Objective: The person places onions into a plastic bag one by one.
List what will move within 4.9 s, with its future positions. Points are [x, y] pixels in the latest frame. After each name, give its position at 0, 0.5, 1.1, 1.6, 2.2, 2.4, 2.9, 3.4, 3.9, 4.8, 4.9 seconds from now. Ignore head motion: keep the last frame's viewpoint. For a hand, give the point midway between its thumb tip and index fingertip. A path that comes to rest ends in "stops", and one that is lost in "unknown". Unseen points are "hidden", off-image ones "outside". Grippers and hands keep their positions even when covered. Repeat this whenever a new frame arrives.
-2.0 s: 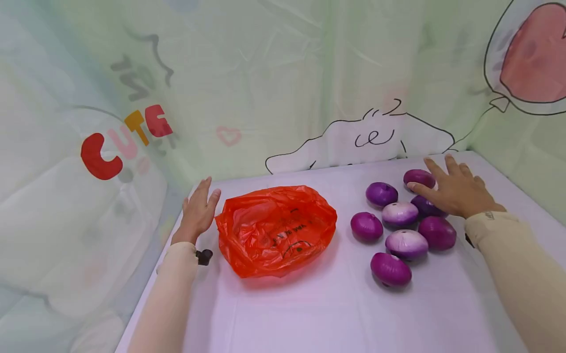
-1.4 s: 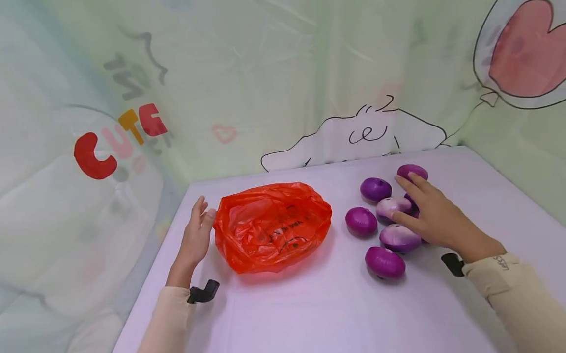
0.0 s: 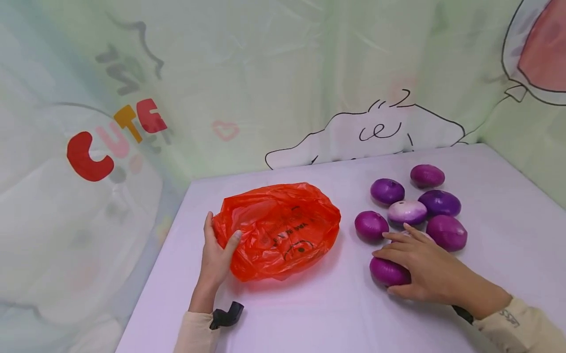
purple onion: [390, 271] [381, 273] [374, 267] [355, 232] [325, 201] [317, 197] [303, 199] [291, 210] [287, 218] [285, 234] [285, 236]
right hand: [392, 273] [381, 279] [372, 269] [354, 233] [327, 202] [320, 198] [306, 201] [294, 210] [289, 218] [286, 235] [287, 237]

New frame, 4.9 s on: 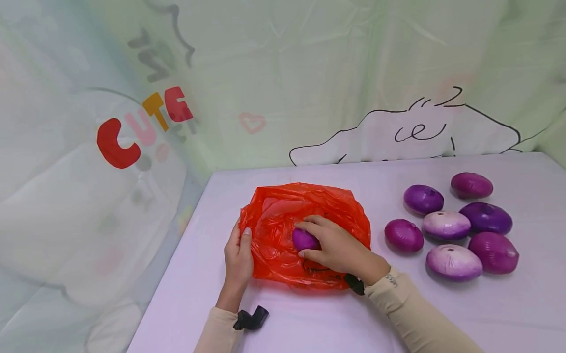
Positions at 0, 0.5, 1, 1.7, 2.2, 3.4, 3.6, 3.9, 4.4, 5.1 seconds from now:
purple onion: [309, 239] [309, 244] [310, 243] [320, 242] stops
right hand: [310, 240] [311, 246] [311, 244] [308, 234] [322, 226] [400, 222] [400, 225] [400, 229] [400, 235] [397, 228]

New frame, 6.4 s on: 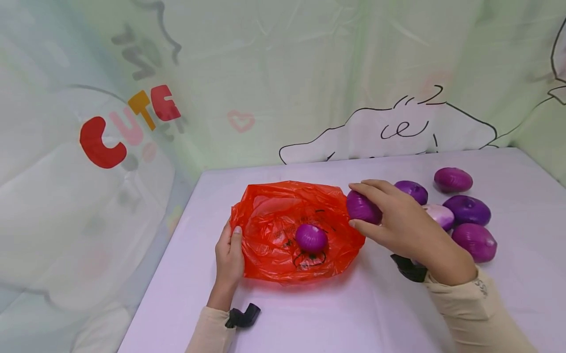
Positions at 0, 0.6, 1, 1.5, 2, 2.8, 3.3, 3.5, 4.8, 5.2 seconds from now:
purple onion: [365, 207] [339, 209] [328, 213] [312, 224] [305, 232] [296, 245] [293, 250] [293, 251] stops
right hand: [362, 206] [336, 208] [327, 210] [313, 221] [306, 231] [297, 246] [293, 253] [294, 256] [295, 253] [310, 239]

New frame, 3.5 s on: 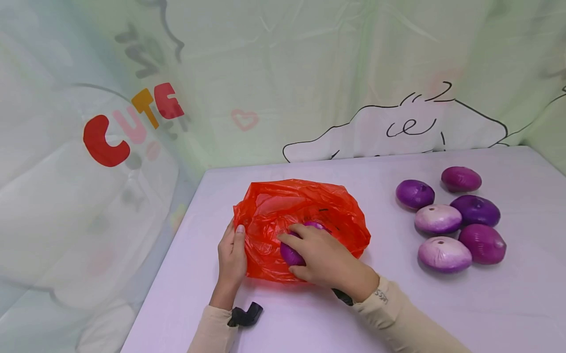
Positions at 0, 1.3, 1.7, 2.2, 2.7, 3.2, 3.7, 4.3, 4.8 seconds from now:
pale white-purple onion: [445, 254] [445, 254] [445, 254] [445, 254] [445, 254] [445, 254] [442, 259] [441, 255] [430, 244]
right hand: [296, 256] [298, 253] [313, 239] [388, 222] [432, 236] [435, 242] [437, 254] [434, 248] [423, 238]

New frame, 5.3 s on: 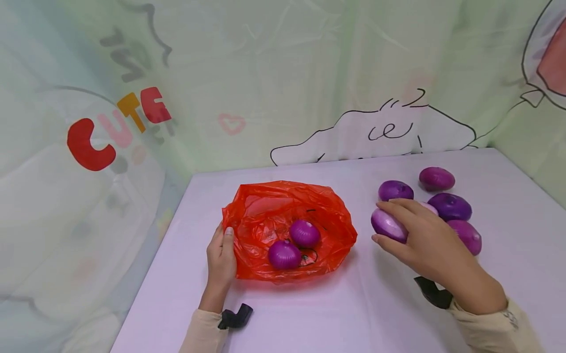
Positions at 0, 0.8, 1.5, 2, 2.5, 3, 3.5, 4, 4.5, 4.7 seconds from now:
pale white-purple onion: [392, 225] [358, 215] [328, 212] [311, 209] [289, 210] [277, 218] [272, 225] stops
right hand: [387, 222] [355, 213] [326, 210] [311, 207] [289, 211] [279, 221] [274, 227] stops

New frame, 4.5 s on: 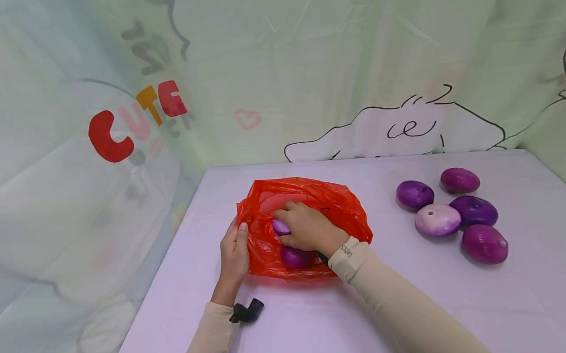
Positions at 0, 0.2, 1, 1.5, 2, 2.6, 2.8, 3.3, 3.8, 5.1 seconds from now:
right hand: [288, 228] [288, 228] [289, 230] [299, 228] [319, 223] [379, 211] [399, 213] [462, 218] [488, 233] [488, 234]

